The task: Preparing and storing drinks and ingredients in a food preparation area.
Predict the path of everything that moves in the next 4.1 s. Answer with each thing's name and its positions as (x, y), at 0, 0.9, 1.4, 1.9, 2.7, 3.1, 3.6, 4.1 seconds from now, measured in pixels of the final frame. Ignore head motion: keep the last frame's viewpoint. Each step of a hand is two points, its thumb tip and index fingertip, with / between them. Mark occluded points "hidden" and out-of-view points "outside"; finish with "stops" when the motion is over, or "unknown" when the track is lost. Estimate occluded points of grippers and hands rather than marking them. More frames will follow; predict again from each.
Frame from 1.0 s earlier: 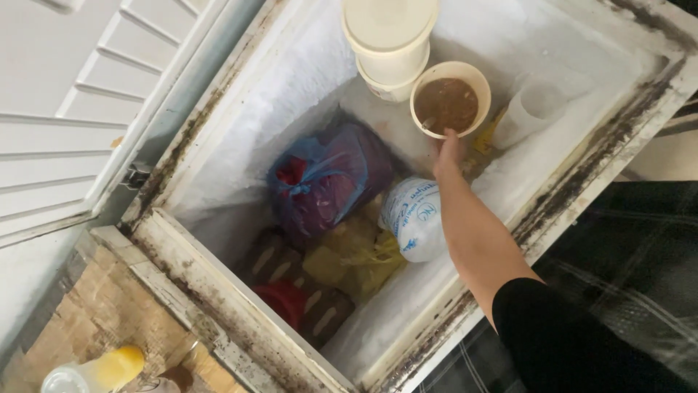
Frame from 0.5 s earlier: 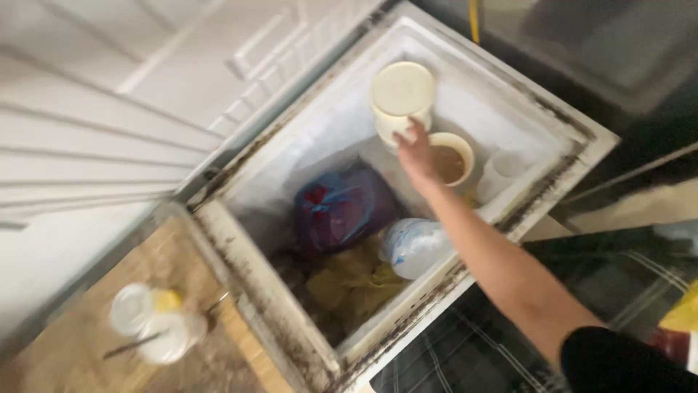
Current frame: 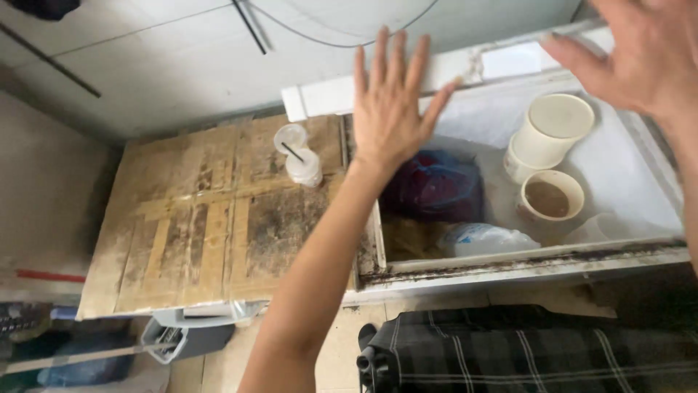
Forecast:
white chest freezer lid: (458, 68) (416, 160) (416, 160) hidden hidden hidden hidden hidden
lidded plastic cup of yellow drink: (291, 141) (304, 134) (237, 194) outside hidden hidden hidden hidden
lidded plastic cup with black straw: (304, 168) (304, 168) (315, 170) outside hidden hidden hidden hidden
left hand: (455, 89)/(423, 31) (310, 153)/(291, 132) (254, 201)/(231, 187) outside unknown
right hand: (555, 72)/(588, 25) (359, 215)/(375, 195) (304, 192)/(308, 171) outside/(135, 386) unknown

